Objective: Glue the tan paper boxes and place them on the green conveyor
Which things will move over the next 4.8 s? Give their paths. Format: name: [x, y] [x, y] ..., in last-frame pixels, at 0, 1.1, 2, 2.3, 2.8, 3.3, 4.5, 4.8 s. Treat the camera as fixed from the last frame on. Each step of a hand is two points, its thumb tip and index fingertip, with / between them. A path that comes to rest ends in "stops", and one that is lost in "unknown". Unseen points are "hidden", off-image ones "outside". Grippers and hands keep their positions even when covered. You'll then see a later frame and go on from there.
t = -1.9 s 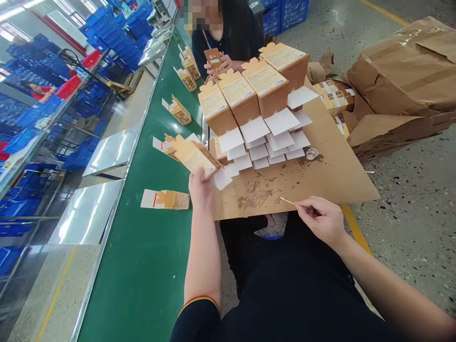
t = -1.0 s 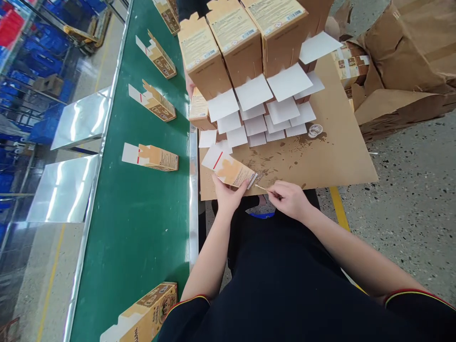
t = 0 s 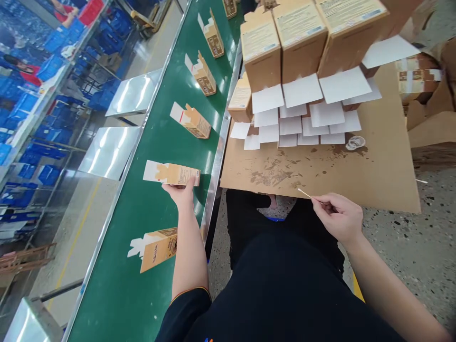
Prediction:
thin glue swab: [307, 195] [329, 201] [275, 197] [289, 204] [300, 204] [298, 191] [316, 194] [317, 196]
tan paper box: [178, 175] [228, 61] stops
tan paper box: [241, 100] [221, 117] [260, 170] [264, 173] [205, 200] [168, 212] [172, 175] [172, 175]
tan paper box: hidden hidden [242, 94] [242, 94] [242, 94] [242, 94] [243, 122] [238, 167]
tan paper box: hidden hidden hidden hidden hidden hidden [231, 87] [221, 144]
left hand: [196, 175]/[171, 177] [230, 132]/[228, 129] [266, 180]/[242, 168] [265, 184]/[243, 171] [224, 196]/[211, 192] [188, 219]/[160, 228] [229, 133]/[232, 130] [226, 170]/[227, 162]
right hand: [312, 198]/[310, 204] [336, 207]/[333, 212] [279, 200]/[280, 210] [295, 207]/[294, 217] [305, 207]/[305, 214] [304, 195]/[303, 202] [324, 200]/[321, 207] [322, 200]/[320, 206]

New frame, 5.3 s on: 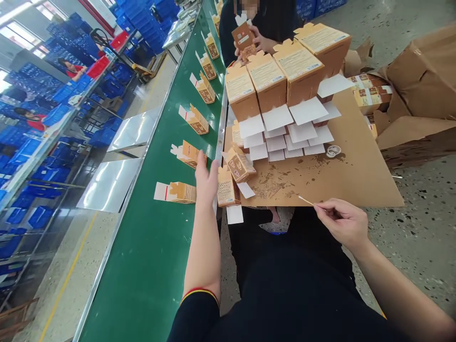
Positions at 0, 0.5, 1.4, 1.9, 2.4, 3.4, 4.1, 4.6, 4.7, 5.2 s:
thin glue swab: [307, 201] [317, 201] [292, 199] [310, 213] [318, 215] [345, 152] [284, 194] [285, 202] [293, 203] [300, 212]
tan paper box: [227, 187] [213, 196] [269, 180] [281, 185] [266, 181] [212, 165] stops
tan paper box: [239, 163] [239, 163] [239, 163] [239, 163] [239, 163] hidden [246, 178] [258, 182] [261, 183] [259, 186]
left hand: [215, 164]/[201, 155] [220, 200]/[208, 193] [274, 184]/[251, 172] [286, 195]/[260, 178] unknown
right hand: [313, 205]/[314, 211] [323, 205]/[323, 211] [294, 202]/[295, 211] [317, 217]/[315, 225] [324, 218]/[322, 224] [352, 158]/[351, 160] [291, 197]/[290, 205] [291, 206]/[292, 214] [299, 207]/[301, 217] [305, 215]/[306, 223]

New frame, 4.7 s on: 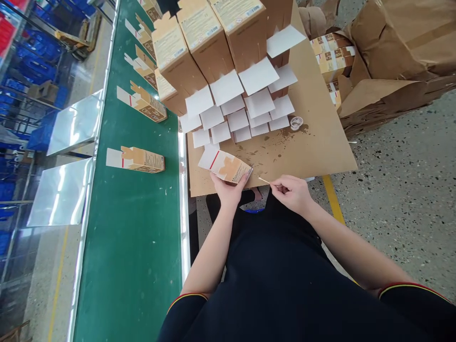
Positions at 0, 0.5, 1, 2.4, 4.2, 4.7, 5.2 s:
thin glue swab: [266, 181] [272, 189] [271, 182] [300, 172] [266, 190] [284, 177] [294, 170]
tan paper box: [230, 167] [229, 170] [137, 201] [117, 80] stops
tan paper box: hidden hidden hidden hidden [173, 175] [117, 131] [117, 131]
tan paper box: hidden hidden hidden hidden hidden [130, 34] [157, 69]
left hand: [247, 173]/[220, 167] [241, 177]/[217, 170] [165, 194]/[141, 203] unknown
right hand: [272, 184]/[274, 193] [276, 191]/[278, 199] [275, 184]/[278, 190] [304, 176]/[304, 180] [272, 191]/[271, 198] [288, 178]/[289, 184] [302, 173]/[299, 179]

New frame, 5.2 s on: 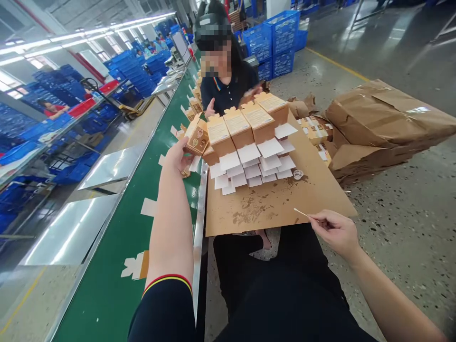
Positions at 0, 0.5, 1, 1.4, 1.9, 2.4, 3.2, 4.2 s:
thin glue swab: [303, 214] [302, 177] [276, 204] [248, 229] [272, 237] [273, 236] [285, 216] [251, 216]
tan paper box: [197, 136] [171, 185] [216, 214] [222, 215] [230, 216] [167, 244] [181, 167] [181, 167]
tan paper box: hidden hidden hidden hidden [196, 133] [196, 133] [196, 133] [215, 211]
left hand: [188, 134]/[188, 141] [178, 191]/[173, 178] [229, 216]/[216, 207] [237, 216]/[224, 210] [243, 219]/[221, 213] [191, 231]/[164, 237] [171, 128]/[176, 140] [228, 214]/[217, 207]
right hand: [310, 217]/[308, 223] [304, 179]/[308, 185] [281, 205]/[281, 210] [252, 229]/[256, 238] [275, 239]/[279, 250] [277, 236]/[279, 245] [290, 219]/[291, 226] [256, 219]/[258, 227]

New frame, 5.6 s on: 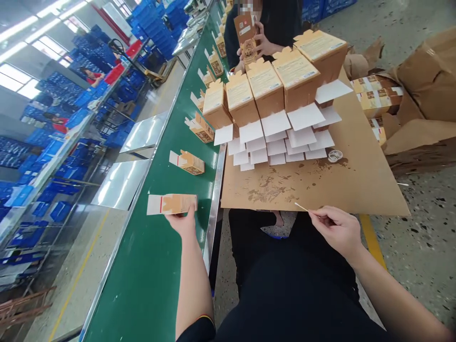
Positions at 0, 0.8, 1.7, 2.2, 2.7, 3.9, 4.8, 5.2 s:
thin glue swab: [304, 209] [316, 194] [344, 158] [264, 200] [273, 210] [318, 205] [295, 205] [268, 192]
tan paper box: [178, 203] [194, 132] stops
tan paper box: [217, 105] [217, 106] [231, 189] [235, 186] [243, 194] [180, 184] stops
tan paper box: hidden hidden [214, 104] [214, 104] [214, 104] [214, 104] [227, 185] [235, 182]
left hand: [195, 201]/[172, 202] [212, 96]/[215, 104] [240, 195]/[232, 184] [247, 196]/[233, 183] [256, 203]/[235, 188] [150, 193]/[129, 193] [237, 189]/[228, 176] [247, 188]/[232, 179]
right hand: [308, 211]/[308, 219] [322, 198]/[320, 205] [346, 161]/[344, 166] [269, 204]/[270, 213] [278, 214]/[281, 224] [321, 207]/[321, 215] [301, 206]/[301, 214] [272, 196]/[274, 203]

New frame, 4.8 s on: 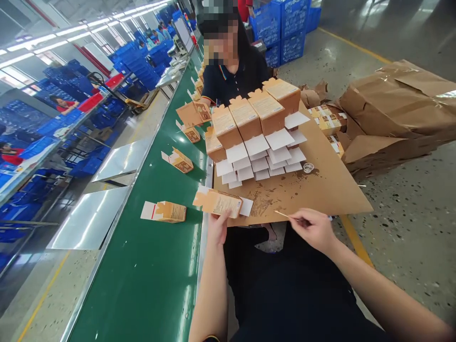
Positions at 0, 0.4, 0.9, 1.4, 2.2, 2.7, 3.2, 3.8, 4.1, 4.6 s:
thin glue swab: [284, 215] [258, 206] [276, 213] [282, 223] [293, 213] [302, 214] [291, 211] [320, 165] [313, 168] [259, 215]
tan paper box: [218, 203] [225, 200] [237, 201] [224, 202] [164, 215] stops
tan paper box: [193, 113] [193, 113] [193, 113] [193, 113] [193, 113] [193, 113] [203, 139] [203, 208] [220, 206] [226, 204]
left hand: [228, 206]/[217, 195] [237, 205]/[222, 197] [249, 210]/[227, 199] [232, 211]/[211, 205] [164, 172]/[157, 167] [185, 150]/[182, 146] [187, 139]/[195, 145] [206, 214]/[203, 200] [231, 213]/[218, 200] [239, 210]/[222, 200]
right hand: [289, 215]/[291, 223] [262, 210]/[265, 216] [282, 216]/[283, 225] [289, 224]/[291, 235] [297, 216]/[297, 222] [308, 217]/[307, 224] [296, 212]/[297, 221] [325, 172]/[324, 175] [312, 165]/[319, 173] [266, 217]/[267, 226]

